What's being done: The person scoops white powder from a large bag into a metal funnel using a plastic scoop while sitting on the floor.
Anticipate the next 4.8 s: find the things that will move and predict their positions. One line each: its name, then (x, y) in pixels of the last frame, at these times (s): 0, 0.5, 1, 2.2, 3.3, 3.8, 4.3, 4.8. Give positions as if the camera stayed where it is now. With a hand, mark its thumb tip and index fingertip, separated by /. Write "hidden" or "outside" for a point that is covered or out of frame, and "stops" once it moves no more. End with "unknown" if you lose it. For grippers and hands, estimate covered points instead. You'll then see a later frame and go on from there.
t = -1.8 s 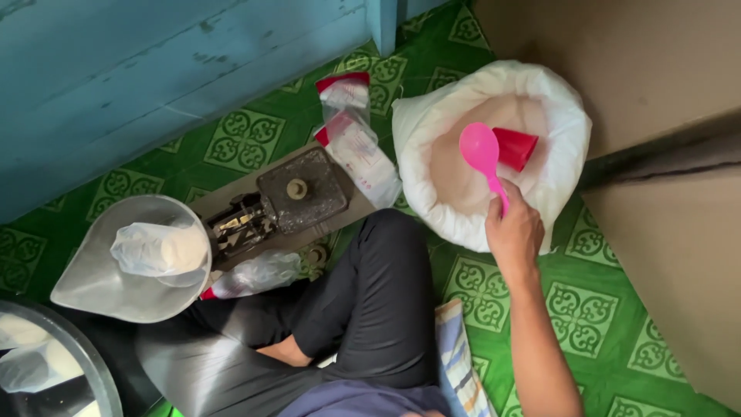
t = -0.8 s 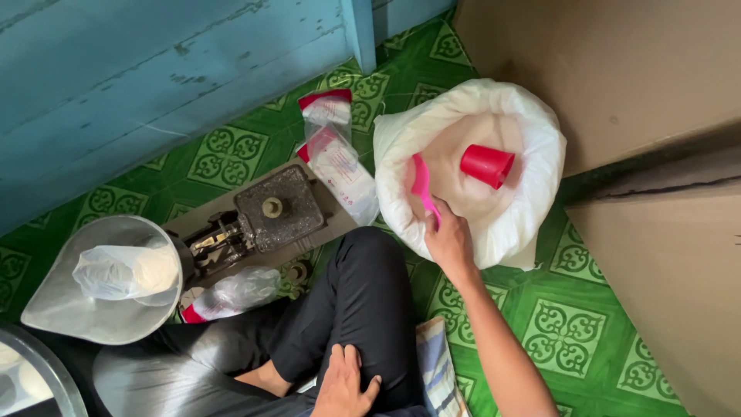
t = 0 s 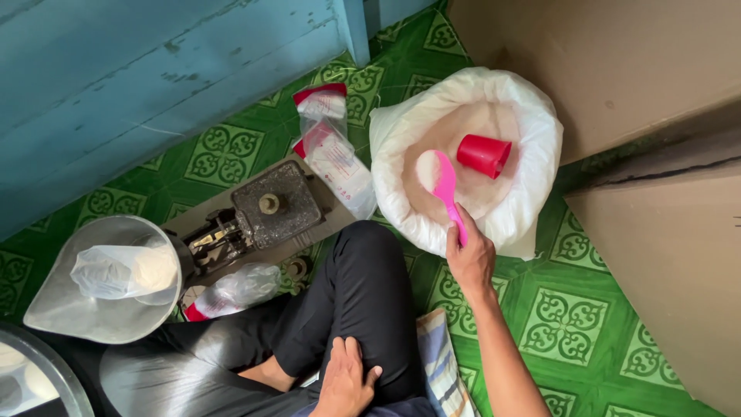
pink plastic scoop: (446, 191) (443, 192) (446, 192) (233, 257) (79, 296) (80, 298) (83, 302) (75, 309)
left hand: (375, 370)/(357, 350) (374, 368)/(356, 349) (374, 369)/(356, 349) (268, 354)/(268, 361) (278, 354)/(277, 353) (274, 357)/(273, 356) stops
right hand: (455, 228)/(458, 204) (457, 223)/(459, 210) (458, 225)/(461, 213) (264, 272)/(305, 271) (89, 288)/(98, 269) (88, 294)/(100, 272) (87, 297)/(102, 272) (78, 301)/(89, 278)

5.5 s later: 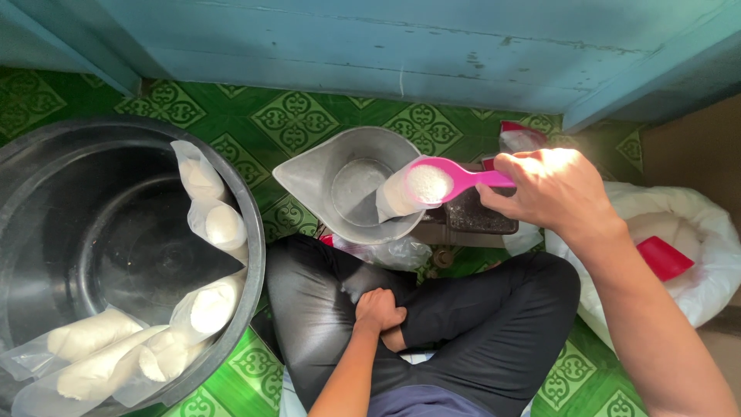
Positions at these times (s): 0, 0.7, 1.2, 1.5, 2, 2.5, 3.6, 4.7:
right hand: (486, 176)/(511, 167) (489, 176)/(522, 170) (490, 176)/(523, 169) (491, 175)/(527, 171) stops

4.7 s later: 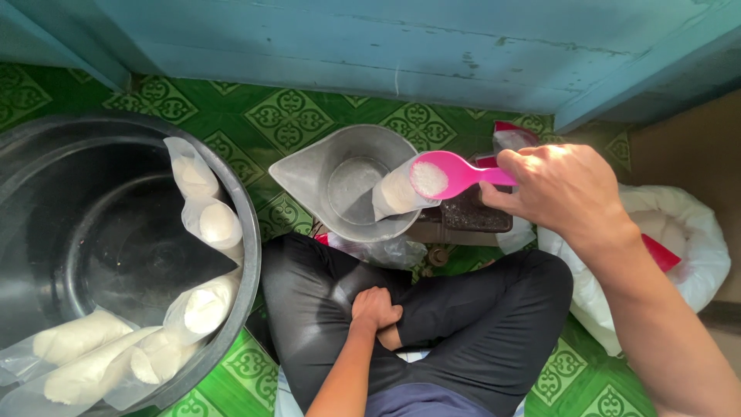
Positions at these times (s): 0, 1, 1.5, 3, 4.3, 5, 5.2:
pink plastic scoop: (463, 175) (460, 175) (458, 174) (477, 177) (639, 276) (613, 260) (617, 265)
left hand: (393, 308)/(381, 305) (393, 307)/(382, 305) (392, 307)/(381, 308) (392, 308)/(379, 307) (377, 308)/(362, 313) stops
right hand: (491, 172)/(530, 174) (486, 171)/(519, 173) (486, 172)/(516, 171) (503, 188)/(542, 190) (648, 298)/(648, 312) (609, 278)/(613, 280) (615, 285)/(617, 291)

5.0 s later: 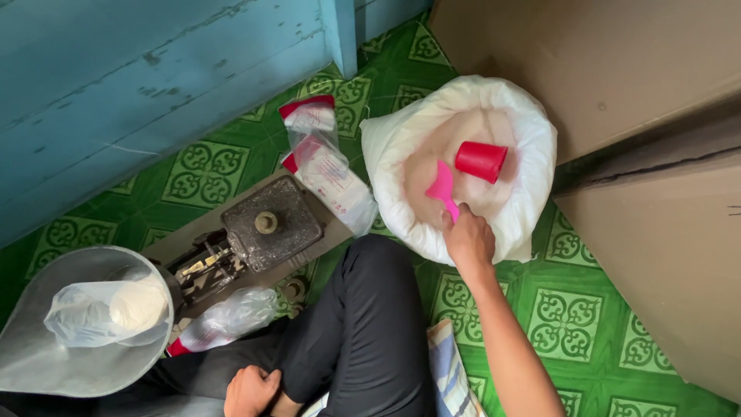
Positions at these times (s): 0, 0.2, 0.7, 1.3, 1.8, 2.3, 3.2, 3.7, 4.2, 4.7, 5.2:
pink plastic scoop: (445, 191) (447, 197) (450, 200) (440, 208) (445, 203) (444, 204) (337, 220) (154, 303) (106, 325) (84, 351) (72, 357)
left hand: (274, 376)/(267, 388) (274, 376)/(267, 388) (273, 376)/(266, 388) (274, 375)/(265, 390) (273, 375)/(265, 386) (271, 375)/(264, 388) (276, 379)/(270, 386) (283, 379)/(277, 379) stops
right hand: (446, 216)/(459, 210) (452, 223)/(464, 223) (452, 235)/(460, 237) (458, 232)/(458, 251) (454, 233)/(458, 242) (452, 235)/(457, 242) (380, 241)/(402, 241) (191, 309)/(222, 291) (132, 323)/(151, 297) (97, 352)/(121, 323) (82, 351)/(103, 335)

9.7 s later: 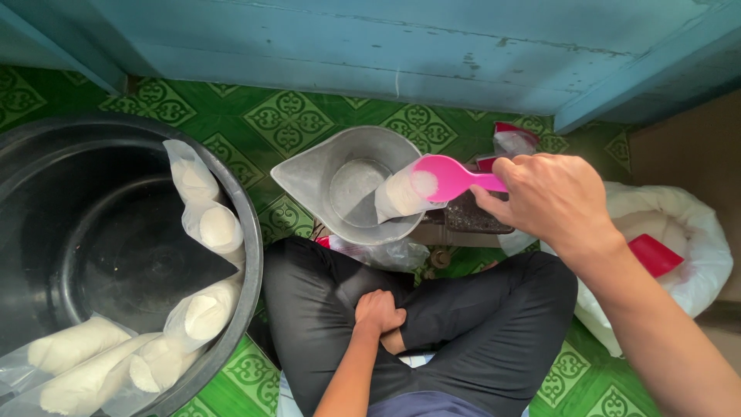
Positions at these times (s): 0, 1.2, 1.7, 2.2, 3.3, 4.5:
pink plastic scoop: (459, 180) (476, 171) (544, 186) (635, 241) (614, 276) (605, 272)
left hand: (396, 311)/(385, 308) (396, 310)/(381, 309) (389, 309)/(373, 312) (379, 311)/(364, 315) (365, 317)/(348, 321) (370, 315)/(353, 320)
right hand: (482, 181)/(522, 182) (500, 186)/(538, 196) (570, 213)/(584, 231) (652, 273)/(657, 285) (612, 296)/(608, 301) (613, 298)/(600, 318)

